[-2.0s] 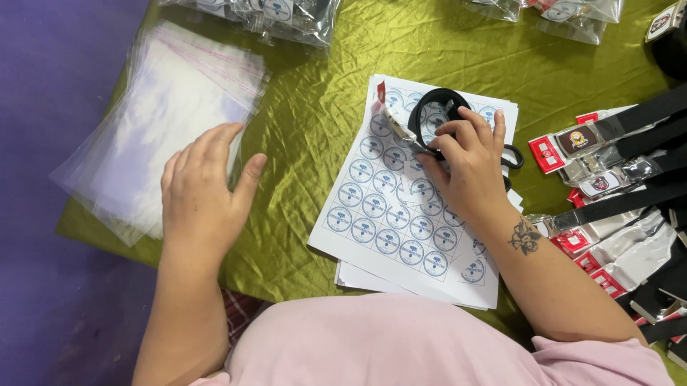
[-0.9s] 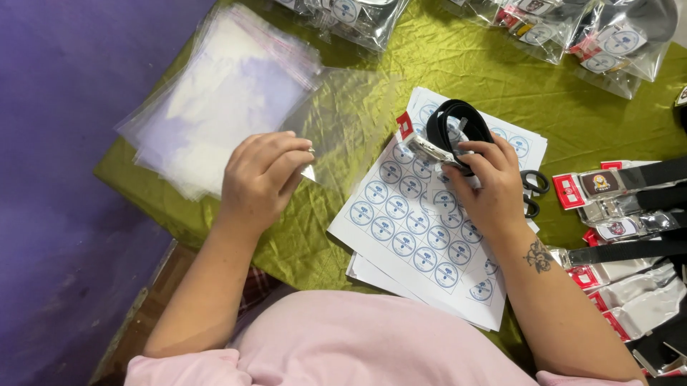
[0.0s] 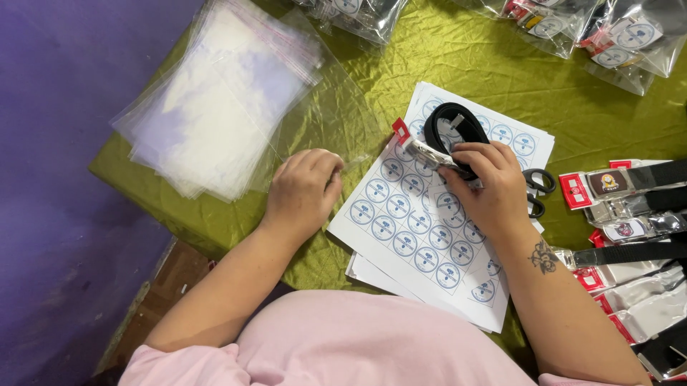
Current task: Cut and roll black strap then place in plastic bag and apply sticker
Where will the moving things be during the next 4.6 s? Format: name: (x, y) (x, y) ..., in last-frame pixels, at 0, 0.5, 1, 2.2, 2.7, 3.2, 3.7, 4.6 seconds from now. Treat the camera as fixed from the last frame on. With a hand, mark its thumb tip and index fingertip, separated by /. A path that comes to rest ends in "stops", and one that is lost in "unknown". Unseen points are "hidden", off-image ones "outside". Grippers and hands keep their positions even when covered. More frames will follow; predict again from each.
rolled black belt with buckle and red tag: (451, 137) (453, 137) (487, 147) (478, 171) (475, 173) (469, 161) (443, 156) (460, 141)
clear plastic bag: (322, 123) (327, 122) (522, 8) (444, 70) (436, 72) (423, 96) (412, 106) (437, 107)
left hand: (337, 177)/(339, 170) (305, 165)/(320, 142) (423, 89)/(464, 58) (432, 161)/(486, 150) (379, 101)/(416, 96) (437, 153)/(443, 133) (423, 148)/(435, 134) (458, 194)/(448, 137)
right hand: (443, 167)/(454, 157) (456, 161)/(457, 145) (486, 183)/(494, 177) (486, 184)/(523, 146) (478, 200)/(500, 171) (459, 193)/(533, 167) (454, 216)/(498, 202) (460, 189)/(459, 174)

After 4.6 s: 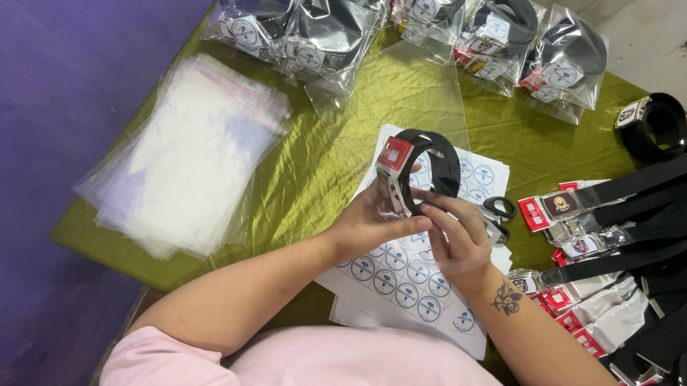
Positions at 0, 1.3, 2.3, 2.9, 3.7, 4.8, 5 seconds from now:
clear plastic bag: (399, 145) (410, 170) (425, 195) (424, 199) (426, 198) (446, 216) (453, 214)
left hand: (426, 223)/(413, 169) (376, 164)/(426, 201) (412, 203)/(425, 176) (384, 181)/(410, 183) (401, 210)/(404, 212) (418, 228)/(435, 199) (353, 149)/(382, 135)
right hand: (428, 218)/(425, 204) (409, 225)/(433, 205) (418, 225)/(428, 216) (412, 225)/(411, 205) (413, 229)/(411, 218) (419, 226)/(418, 218) (425, 219)/(425, 210)

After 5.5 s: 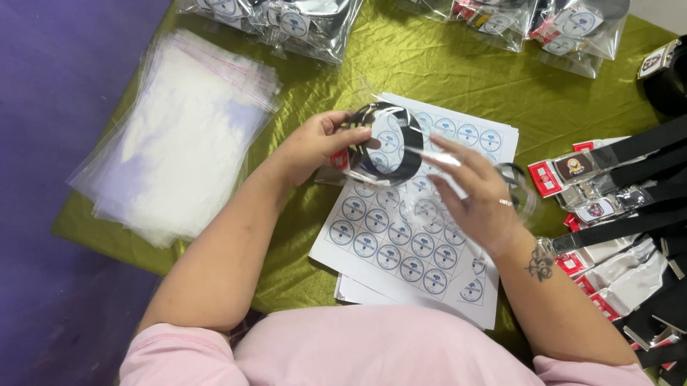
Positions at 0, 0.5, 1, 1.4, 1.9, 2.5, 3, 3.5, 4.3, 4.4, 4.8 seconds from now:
rolled black belt with buckle and red tag: (381, 144) (350, 105) (364, 104) stops
clear plastic bag: (419, 172) (393, 108) (417, 93) stops
black-handled scissors: (513, 187) (513, 187) (502, 170) (509, 166) (507, 159) (535, 189) (531, 195) (517, 213) (509, 207) stops
left hand: (376, 138)/(376, 124) (339, 98)/(337, 92) (400, 125)/(379, 67) (412, 191)/(449, 174) (422, 222)/(439, 188) (432, 243)/(433, 198) (423, 231)/(427, 201) (409, 228)/(415, 202) (421, 221)/(432, 214) (399, 228)/(422, 212) (412, 207)/(411, 203)
right hand: (431, 173)/(421, 157) (555, 116)/(553, 102) (520, 178)/(519, 163) (516, 188)/(527, 166) (505, 185)/(522, 164) (516, 216)/(507, 205) (518, 220)/(499, 210) (500, 232)/(490, 222) (492, 226)/(482, 216) (492, 226)/(484, 216) (492, 226)/(489, 222)

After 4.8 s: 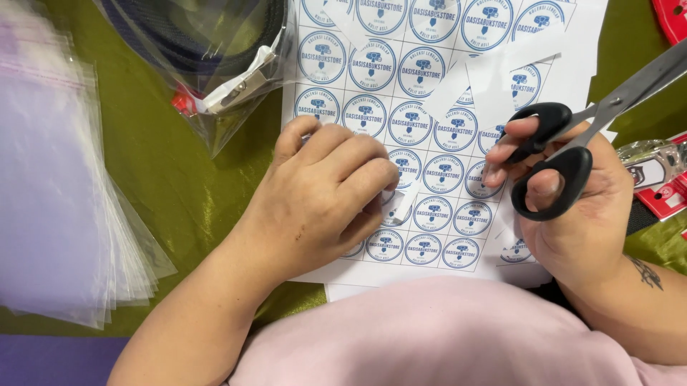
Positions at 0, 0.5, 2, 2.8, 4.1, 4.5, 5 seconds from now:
black-handled scissors: (580, 131) (580, 122) (467, 199) (466, 195) (462, 180) (458, 188) (466, 197)
small paper sticker with round blue logo: (397, 199) (367, 137) (337, 170) (333, 176) (329, 173) (310, 187) (317, 213)
left hand: (386, 182)/(381, 182) (372, 137)/(375, 119) (400, 166)/(361, 179) (399, 172)/(360, 180) (400, 173)/(374, 165) (384, 158)/(355, 172) (397, 183)/(366, 195)
right hand: (541, 179)/(537, 151) (528, 177)/(522, 133) (455, 256)/(442, 193) (457, 252)/(443, 186) (440, 230)/(458, 209) (437, 236)/(460, 214) (450, 253)/(447, 194)

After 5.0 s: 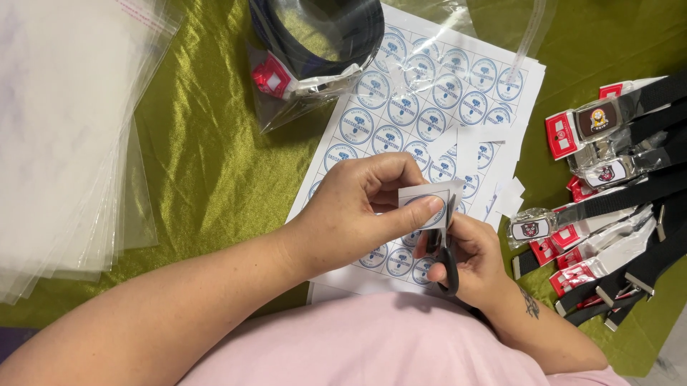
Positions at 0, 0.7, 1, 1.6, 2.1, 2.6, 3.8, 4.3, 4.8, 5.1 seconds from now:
black-handled scissors: (444, 238) (444, 238) (448, 224) (444, 227) (448, 237) (442, 243) (441, 242) (442, 240) stops
small paper sticker with round blue logo: (427, 206) (426, 210) (424, 189) (415, 169) (423, 181) (424, 193) stops
left hand: (440, 207)/(410, 213) (437, 211)/(411, 216) (434, 198)/(413, 194) (427, 179)/(409, 168) (431, 193)/(414, 180) (432, 206)/(412, 192) (436, 210)/(410, 202) (435, 208)/(411, 201) stops
right hand: (437, 277)/(422, 237) (434, 267)/(427, 245) (437, 255)/(430, 239) (431, 258)/(429, 236) (450, 281)/(421, 231) (441, 285)/(420, 246) (439, 283)/(424, 251) (438, 281)/(426, 251) (439, 279)/(420, 244) (435, 274)/(420, 242)

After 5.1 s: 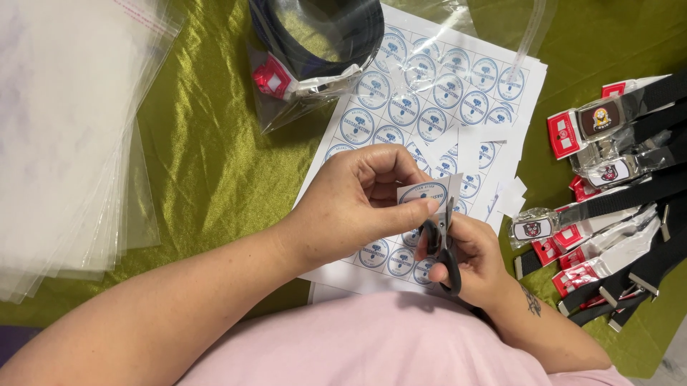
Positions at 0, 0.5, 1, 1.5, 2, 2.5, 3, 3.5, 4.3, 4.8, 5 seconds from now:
rolled black belt with buckle and red tag: (316, 38) (316, 38) (316, 38) (316, 38) (316, 38) (316, 38) (316, 38) (316, 38) (316, 38) (342, 40) (341, 41)
clear plastic bag: (382, 45) (382, 45) (382, 45) (382, 45) (382, 45) (382, 45) (382, 45) (382, 45) (382, 45) (425, 40) (423, 43)
black-handled scissors: (444, 236) (443, 233) (440, 234) (442, 239) (443, 240) (442, 239) (468, 205) (409, 234) (426, 245) stops
small paper sticker with round blue logo: (426, 197) (426, 199) (422, 198) (424, 210) (423, 214) (423, 213) (403, 170) (393, 157) (521, 180) (520, 14) (495, 25)
left hand: (435, 208)/(416, 198) (435, 207)/(417, 198) (431, 195)/(419, 189) (435, 208)/(424, 205) (437, 209)/(423, 209) (435, 210)/(423, 208) (406, 161)/(397, 162) (384, 159)/(375, 147) (422, 214)/(424, 194) (340, 127)/outside (334, 132)/outside
right hand: (438, 275)/(423, 243) (430, 268)/(426, 250) (426, 267)/(427, 255) (433, 277)/(423, 249) (435, 276)/(421, 245) (428, 267)/(426, 253) (434, 220)/(438, 189) (423, 229)/(440, 215) (524, 200)/(531, 196) (526, 29)/(531, 25) (511, 38)/(510, 33)

